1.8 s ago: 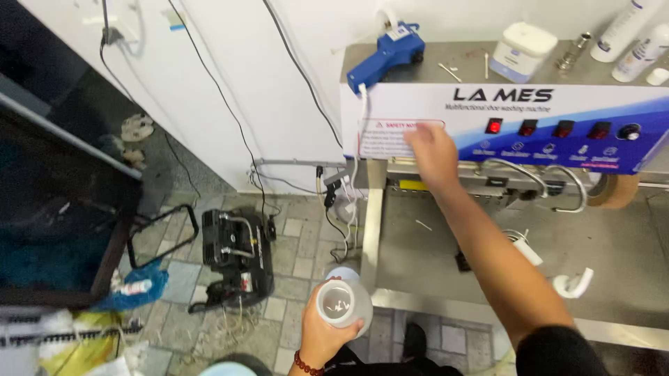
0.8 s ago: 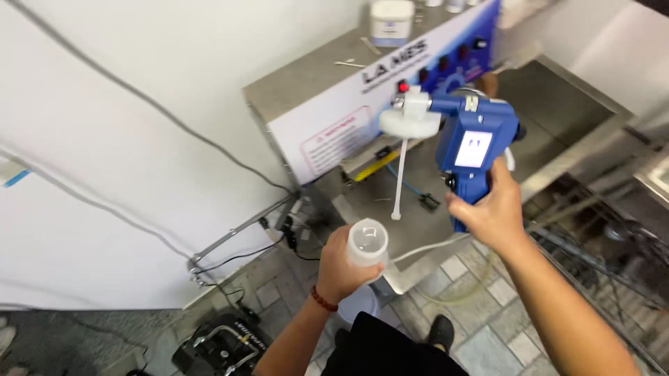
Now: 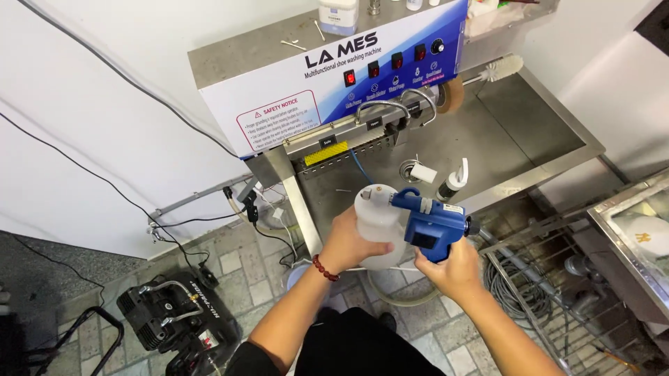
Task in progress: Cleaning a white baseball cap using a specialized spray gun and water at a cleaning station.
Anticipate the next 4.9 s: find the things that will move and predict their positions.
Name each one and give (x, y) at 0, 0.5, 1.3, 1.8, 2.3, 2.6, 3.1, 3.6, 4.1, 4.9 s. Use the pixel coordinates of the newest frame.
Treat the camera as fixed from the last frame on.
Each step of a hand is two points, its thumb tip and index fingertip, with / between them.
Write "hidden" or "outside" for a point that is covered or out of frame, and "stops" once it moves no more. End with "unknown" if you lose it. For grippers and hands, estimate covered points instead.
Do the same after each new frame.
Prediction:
blue spray gun: (435, 227) (367, 251) (344, 293) (360, 262) (324, 246) (318, 239) (320, 235) (320, 233) (342, 234) (364, 268)
translucent white plastic bottle: (380, 232) (365, 209) (371, 266) (393, 244) (389, 260) (383, 249) (382, 242) (388, 241) (395, 230) (404, 255)
left hand: (391, 246)/(379, 210) (375, 215)/(365, 191) (372, 279)/(361, 228) (371, 302)/(357, 257) (348, 268)/(341, 235) (342, 260)/(336, 235) (344, 254)/(340, 229) (347, 253)/(341, 227) (366, 251)/(357, 221) (382, 277)/(369, 238)
right hand: (416, 251)/(437, 230) (354, 278)/(389, 232) (394, 263)/(371, 252) (415, 245)/(388, 226) (436, 248)/(388, 242) (432, 238)/(379, 235) (434, 232)/(392, 222) (393, 255)/(417, 214) (437, 238)/(415, 210) (438, 245)/(401, 229)

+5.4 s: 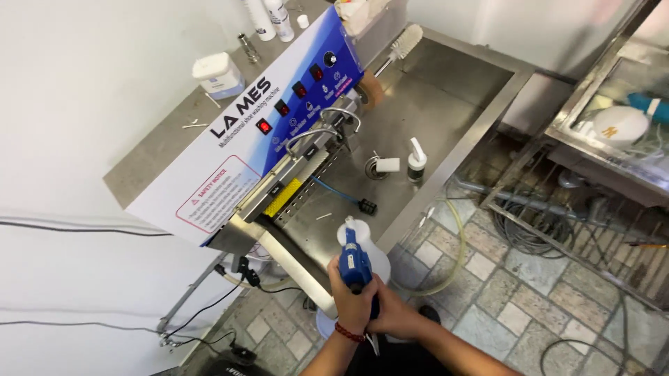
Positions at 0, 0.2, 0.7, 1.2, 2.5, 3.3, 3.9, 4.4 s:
blue spray gun: (354, 265) (374, 267) (392, 272) (401, 279) (433, 313) (434, 295) (432, 295) (411, 272)
translucent white plastic bottle: (375, 263) (390, 262) (376, 267) (383, 276) (403, 282) (405, 272) (406, 278) (392, 278)
left hand: (375, 278)/(345, 254) (391, 287)/(364, 253) (400, 298)/(376, 259) (402, 307)/(381, 267) (388, 251)/(416, 252) (393, 255)/(416, 254) (397, 254)/(417, 255) (390, 254)/(410, 256)
right hand: (363, 325)/(358, 280) (376, 305)/(378, 275) (396, 294)/(397, 287) (406, 302)/(407, 281) (413, 322)/(419, 306) (411, 304)/(418, 294) (412, 310)/(418, 303) (404, 300)/(413, 289)

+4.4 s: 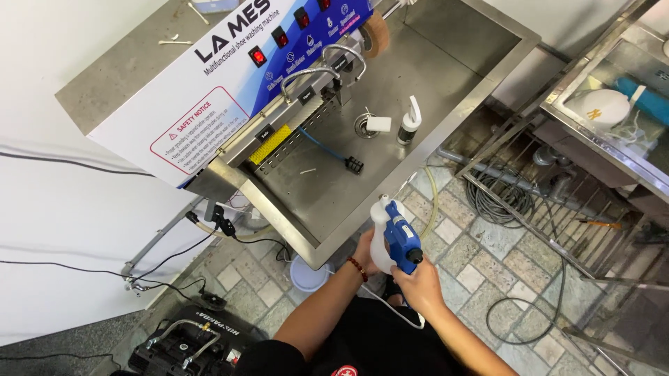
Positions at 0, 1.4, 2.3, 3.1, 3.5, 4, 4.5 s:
blue spray gun: (402, 240) (465, 242) (433, 260) (412, 239) (415, 239) stops
translucent white plastic bottle: (380, 245) (396, 221) (396, 236) (385, 232) (387, 232) (389, 232) (392, 236)
left hand: (381, 222)/(401, 225) (371, 230)/(398, 199) (373, 219)/(409, 208) (368, 218)/(401, 215) (370, 216)/(403, 214) (372, 218)/(408, 219) (376, 219)/(410, 222)
right hand: (394, 267)/(403, 258) (426, 262)/(426, 247) (407, 271)/(414, 257) (395, 266)/(398, 265) stops

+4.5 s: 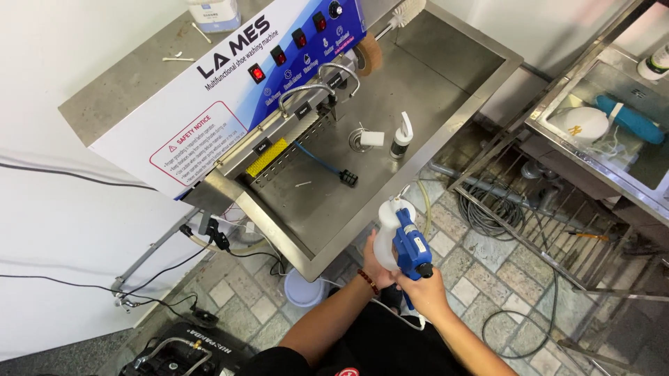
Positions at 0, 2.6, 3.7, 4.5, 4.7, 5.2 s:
blue spray gun: (412, 250) (623, 252) (640, 251) (642, 257) (634, 259) (647, 233)
translucent white plastic bottle: (386, 244) (593, 219) (614, 219) (615, 227) (606, 229) (604, 212)
white baseball cap with gold logo: (583, 124) outside outside outside outside outside
left hand: (371, 228)/(403, 230) outside outside outside outside outside
right hand: (394, 273)/(398, 274) (599, 253)/(604, 247) (613, 250)/(621, 245) (615, 256)/(621, 251) (605, 260)/(612, 253) (610, 246)/(620, 233)

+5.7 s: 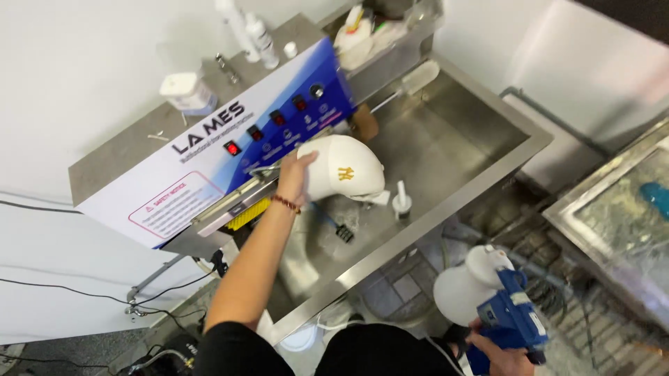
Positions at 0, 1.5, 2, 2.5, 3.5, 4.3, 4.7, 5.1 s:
blue spray gun: (512, 317) (424, 338) (426, 335) (419, 335) (380, 165) (397, 188) (413, 294) (409, 317)
translucent white plastic bottle: (462, 292) (387, 329) (387, 325) (384, 329) hidden (361, 219) (373, 296) (373, 311)
white baseball cap with gold logo: (341, 168) (300, 232) (300, 236) (300, 236) (336, 251) (315, 232) (305, 230) (306, 226)
left hand: (314, 152)/(319, 150) (284, 261)/(285, 255) (286, 266)/(285, 245) (286, 265)/(288, 243) (316, 263)/(326, 234) (291, 250)/(292, 248) (292, 252)/(294, 229) (295, 252)/(295, 238)
right hand: (474, 335)/(480, 320) (425, 369)/(421, 328) (424, 366)/(422, 333) (419, 368)/(416, 331) (365, 214)/(379, 194) (407, 248)/(407, 233) (406, 330)/(405, 309) (408, 347)/(407, 317)

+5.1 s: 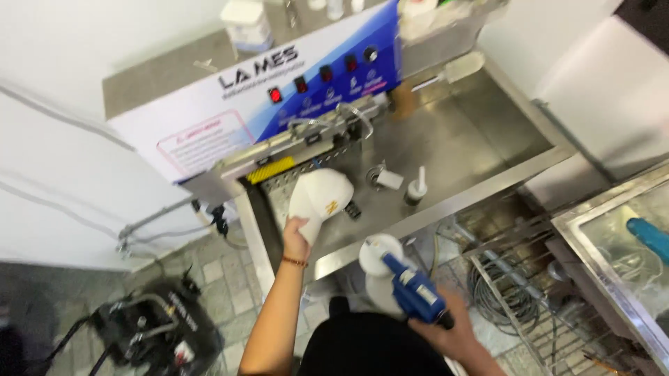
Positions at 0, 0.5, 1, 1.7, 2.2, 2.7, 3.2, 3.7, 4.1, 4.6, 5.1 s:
blue spray gun: (418, 296) (408, 309) (407, 310) (411, 319) (411, 329) (422, 321) (412, 313) (435, 314) (428, 319) (435, 326) (454, 332)
translucent white plastic bottle: (383, 285) (376, 300) (377, 298) (386, 305) (389, 308) (393, 305) (392, 295) (404, 302) (404, 304) (408, 307) (414, 312)
white baseball cap with gold logo: (319, 198) (327, 201) (322, 204) (317, 202) (318, 204) (316, 204) (316, 202) (312, 217) (320, 221) (323, 224) (322, 225)
left hand: (304, 220)/(305, 208) (310, 232)/(311, 206) (313, 237)/(314, 204) (299, 223)/(304, 204) (274, 214)/(300, 197) (270, 213)/(296, 196) (277, 217)/(290, 202) (282, 221)/(297, 209) (293, 217)/(310, 204) (295, 226)/(314, 206) (296, 231)/(315, 212)
right hand: (413, 323)/(417, 296) (405, 337)/(403, 302) (407, 337)/(407, 303) (414, 346)/(414, 312) (416, 353)/(412, 321) (424, 346)/(422, 308) (412, 342)/(418, 314) (431, 341)/(433, 314) (430, 345)/(432, 313) (436, 350)/(437, 318) (444, 353)/(450, 315)

